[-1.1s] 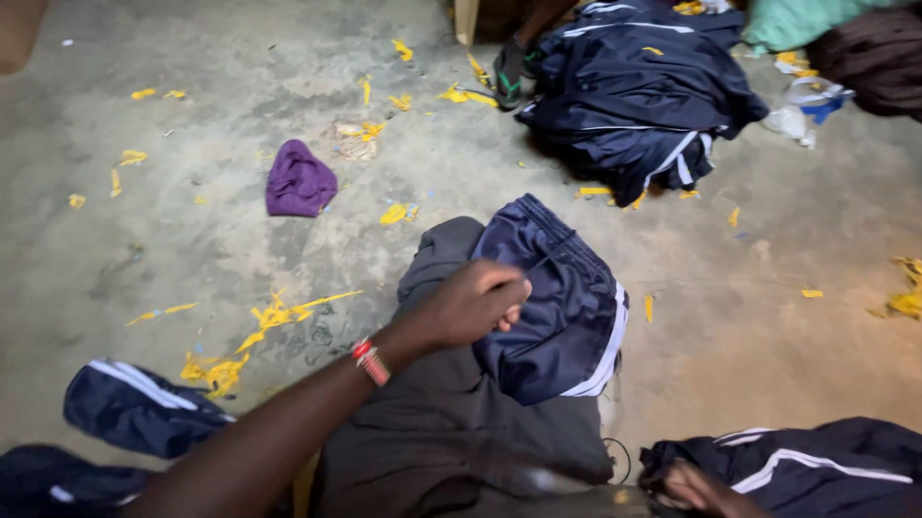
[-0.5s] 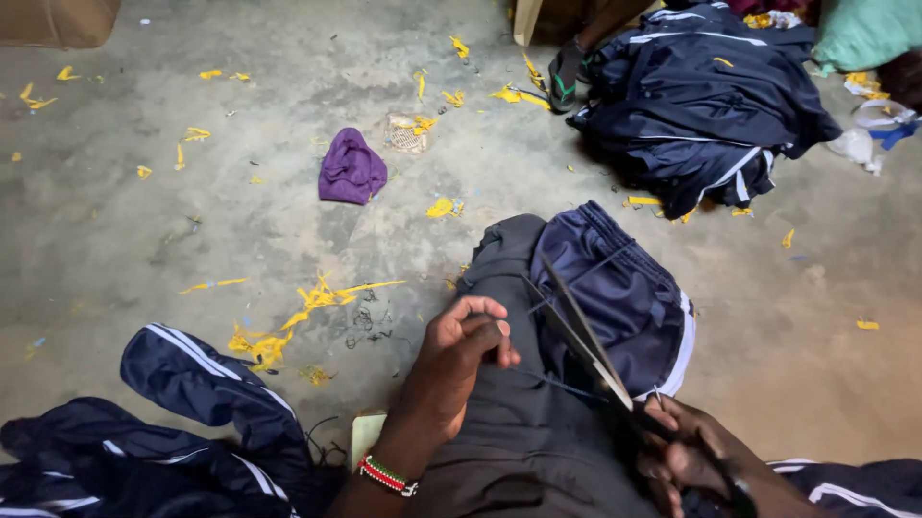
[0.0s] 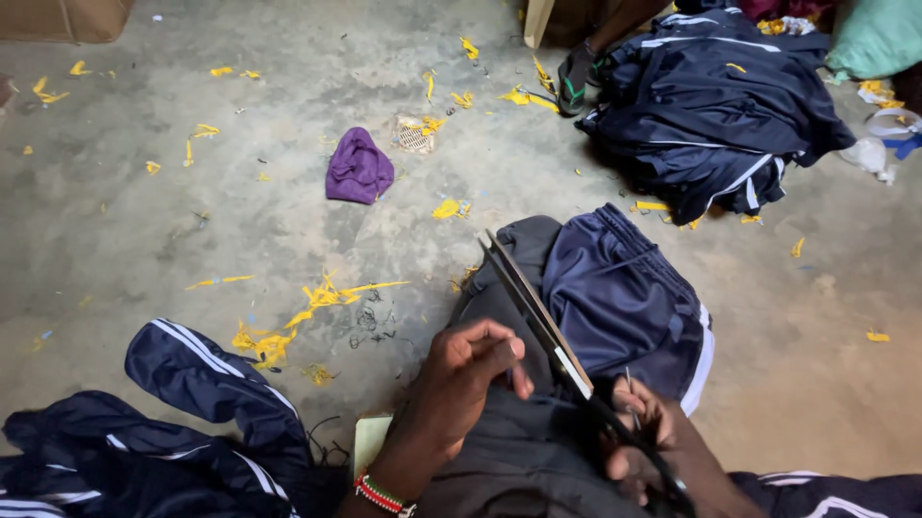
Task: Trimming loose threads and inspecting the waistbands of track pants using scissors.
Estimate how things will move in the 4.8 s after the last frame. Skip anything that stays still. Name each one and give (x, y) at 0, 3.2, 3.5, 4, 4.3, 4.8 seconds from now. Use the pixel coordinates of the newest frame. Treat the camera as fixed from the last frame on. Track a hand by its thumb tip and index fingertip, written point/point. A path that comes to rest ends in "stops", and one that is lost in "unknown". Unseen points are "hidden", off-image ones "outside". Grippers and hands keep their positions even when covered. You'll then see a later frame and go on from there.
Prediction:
black-handled tailor scissors: (588, 391) (572, 514) stops
long metal threading needle: (631, 388) hidden (703, 431) (633, 388) (628, 430) (637, 444)
dark blue drawstring cord: hidden hidden (751, 382) (647, 384) (652, 381) (673, 403)
left hand: (524, 345)/(522, 358) (695, 442)/(685, 460) (665, 441)/(669, 449) (644, 395)/(638, 399) (635, 396)/(628, 400) (651, 415)/(641, 413)
right hand: (602, 467)/(634, 421) (704, 383)/(735, 453) (787, 401)/(782, 395) (663, 393)/(651, 385) (664, 391)/(654, 380) (668, 397)/(661, 404)

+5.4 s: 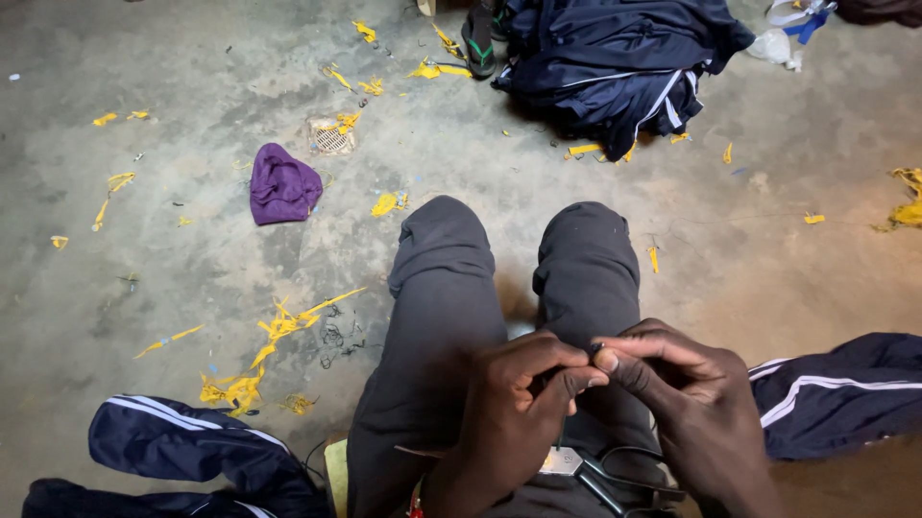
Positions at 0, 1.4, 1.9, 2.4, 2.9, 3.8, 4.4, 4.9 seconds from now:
navy track pants with white stripes: (836, 396) (836, 396) (836, 396) (818, 404) outside (509, 248) (578, 312) (601, 353)
long metal threading needle: (594, 360) hidden hidden hidden outside (772, 352) outside outside
dark blue drawstring cord: (598, 348) (815, 383) hidden hidden hidden hidden hidden hidden
left hand: (603, 366)/(594, 378) (774, 375)/(790, 379) (678, 263)/(678, 245) (672, 272)/(652, 269) (607, 254)/(605, 246) (573, 219)/(594, 180) (491, 368)/(519, 344) (622, 335)/(753, 340)
right hand: (603, 362)/(596, 357) (876, 368)/(858, 337) (747, 419)/(728, 437) (716, 448)/(728, 464) (881, 252)/(888, 270) (566, 335)/(612, 284) (875, 257)/outside (813, 272)/(913, 336)

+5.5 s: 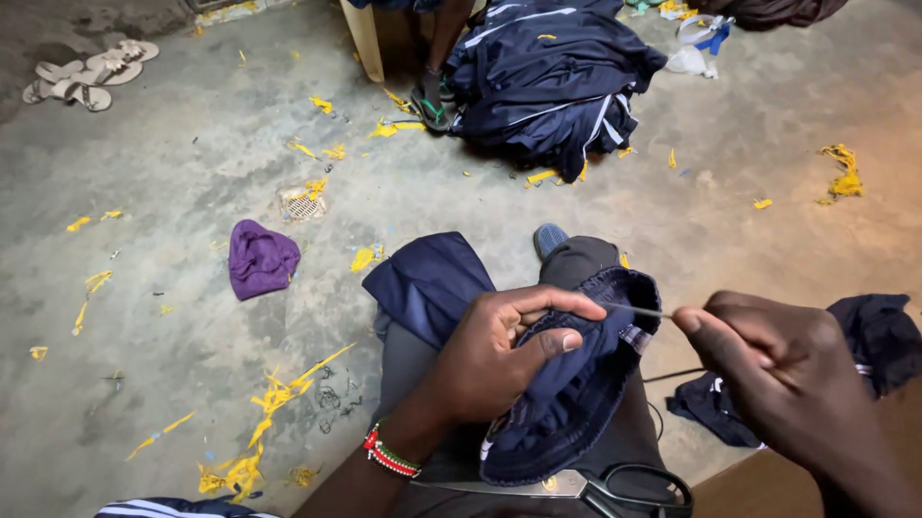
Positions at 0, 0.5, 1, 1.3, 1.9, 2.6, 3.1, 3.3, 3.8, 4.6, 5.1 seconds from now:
navy track pants with white stripes: (547, 374) (555, 389) (544, 408) (559, 362) (561, 377) (552, 388) (552, 385) (556, 394) (551, 342) (553, 325) (581, 328)
long metal threading needle: (637, 309) (607, 338) (626, 348) hidden hidden hidden hidden hidden hidden hidden hidden
dark blue drawstring cord: (670, 376) (664, 396) hidden hidden hidden hidden hidden hidden hidden hidden hidden
left hand: (575, 337)/(600, 315) (580, 361)/(606, 321) (597, 386)/(625, 340) (492, 342)/(532, 317) (572, 336)/(563, 334) (560, 337)/(563, 326) (551, 340)/(563, 335) (582, 343)/(567, 335) (511, 319)/(464, 341) (476, 329)/(495, 300) (515, 236)/(522, 208)
right hand: (687, 314)/(743, 374) (652, 336)/(715, 392) (588, 346)/(568, 318) (621, 310)/(631, 309) (583, 341)/(584, 322) (549, 345)/(552, 311) (580, 318)/(594, 327) (597, 295)/(580, 321) (705, 319)/(698, 331) (627, 278)/(634, 285) (699, 290)/(703, 307)

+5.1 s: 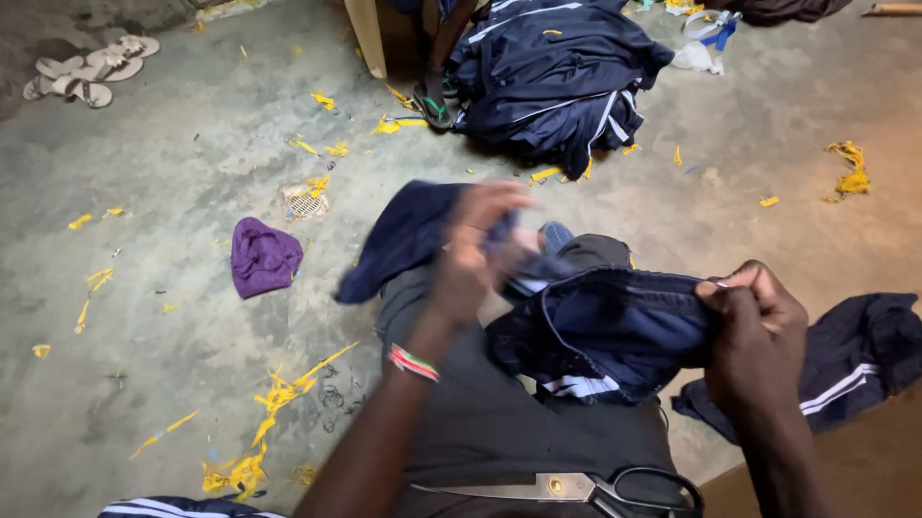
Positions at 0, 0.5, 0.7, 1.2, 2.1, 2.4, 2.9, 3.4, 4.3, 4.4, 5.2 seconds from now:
navy track pants with white stripes: (591, 328) (622, 347) (614, 364) (605, 364) (585, 330) (591, 339) (598, 350) (574, 339) (573, 353) (566, 362) (571, 355)
left hand: (528, 235)/(535, 207) (630, 324)/(628, 319) (628, 320)/(625, 318) (603, 336)/(609, 338) (510, 294)/(518, 328) (549, 332)/(505, 390) (570, 301)/(571, 299) (484, 316)/(518, 286) (561, 318)/(559, 307) (572, 319)/(572, 311) (566, 317)/(579, 319)
right hand: (715, 290)/(719, 308) (705, 303)/(725, 319) (618, 325)/(611, 299) (641, 312)/(658, 332) (701, 302)/(682, 307) (718, 264)/(728, 257) (642, 294)/(676, 295) (612, 285)/(612, 289) (601, 293)/(610, 294) (557, 306)/(555, 266) (574, 283)/(589, 307)

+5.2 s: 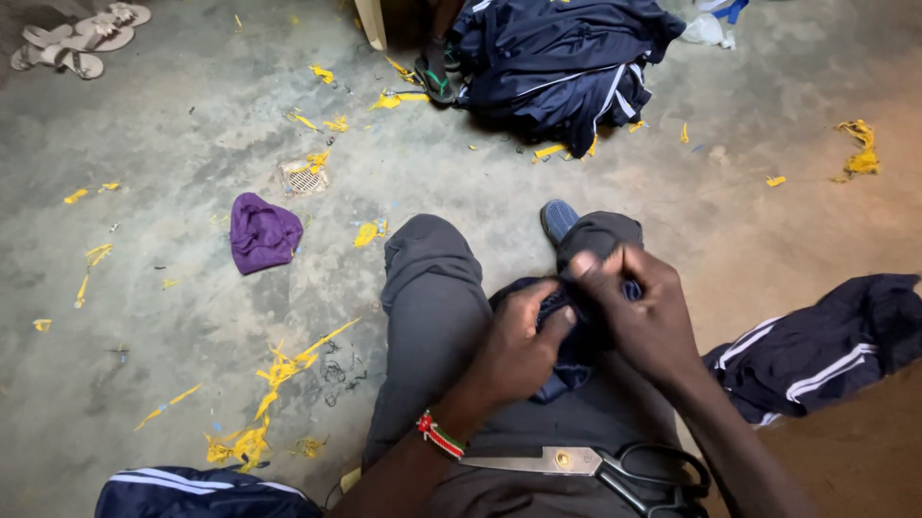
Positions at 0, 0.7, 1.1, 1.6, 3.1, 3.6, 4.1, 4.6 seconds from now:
navy track pants with white stripes: (576, 331) (588, 319) (599, 300) (645, 306) (600, 320) (602, 318) (613, 318) (665, 289)
left hand: (571, 293)/(584, 295) (549, 272)/(563, 292) (531, 303)/(517, 351) (619, 262)/(615, 259) (597, 289)/(594, 286) (591, 270)/(584, 290) (597, 282)/(568, 337) (594, 276)/(583, 325)
right hand: (581, 259)/(595, 283) (636, 293)/(664, 299) (729, 258)/(729, 228) (660, 250)/(675, 256) (622, 253)/(626, 262) (646, 259)/(645, 300) (665, 279)/(668, 274) (696, 340)/(717, 188)

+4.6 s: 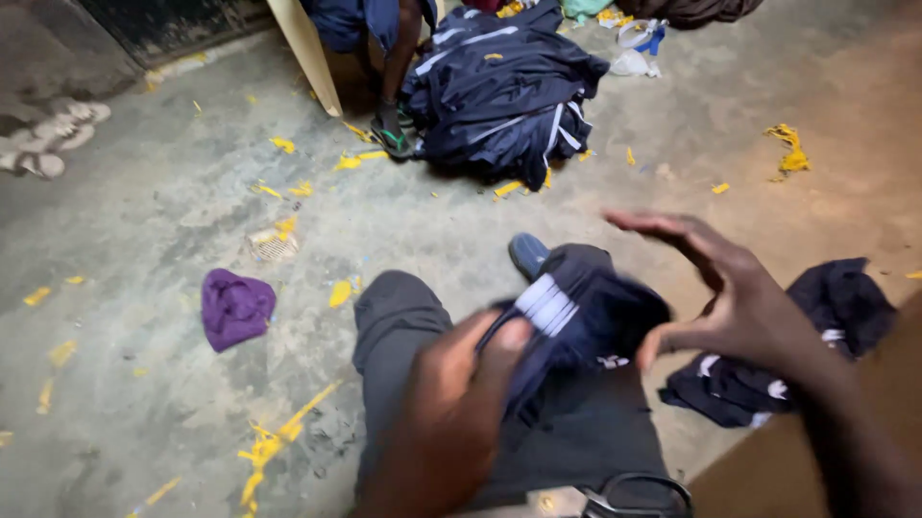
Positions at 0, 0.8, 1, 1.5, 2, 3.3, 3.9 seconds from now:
navy track pants with white stripes: (583, 328) (572, 354) (562, 351) (568, 356) (562, 357) (553, 346) (547, 369)
long metal threading needle: hidden hidden hidden hidden (523, 315) (612, 283) (701, 219)
left hand: (518, 324)/(517, 373) (506, 355)/(529, 319) (503, 356)/(518, 317) (511, 362)/(520, 323) (522, 301)/(528, 301) (556, 330)/(530, 315) (572, 397)/(539, 441)
right hand: (636, 366)/(625, 224) (569, 311)/(570, 300) (582, 296)/(590, 292) (552, 317)/(565, 305) (561, 299)/(586, 320) (605, 275)/(563, 267) (713, 201)/(725, 201)

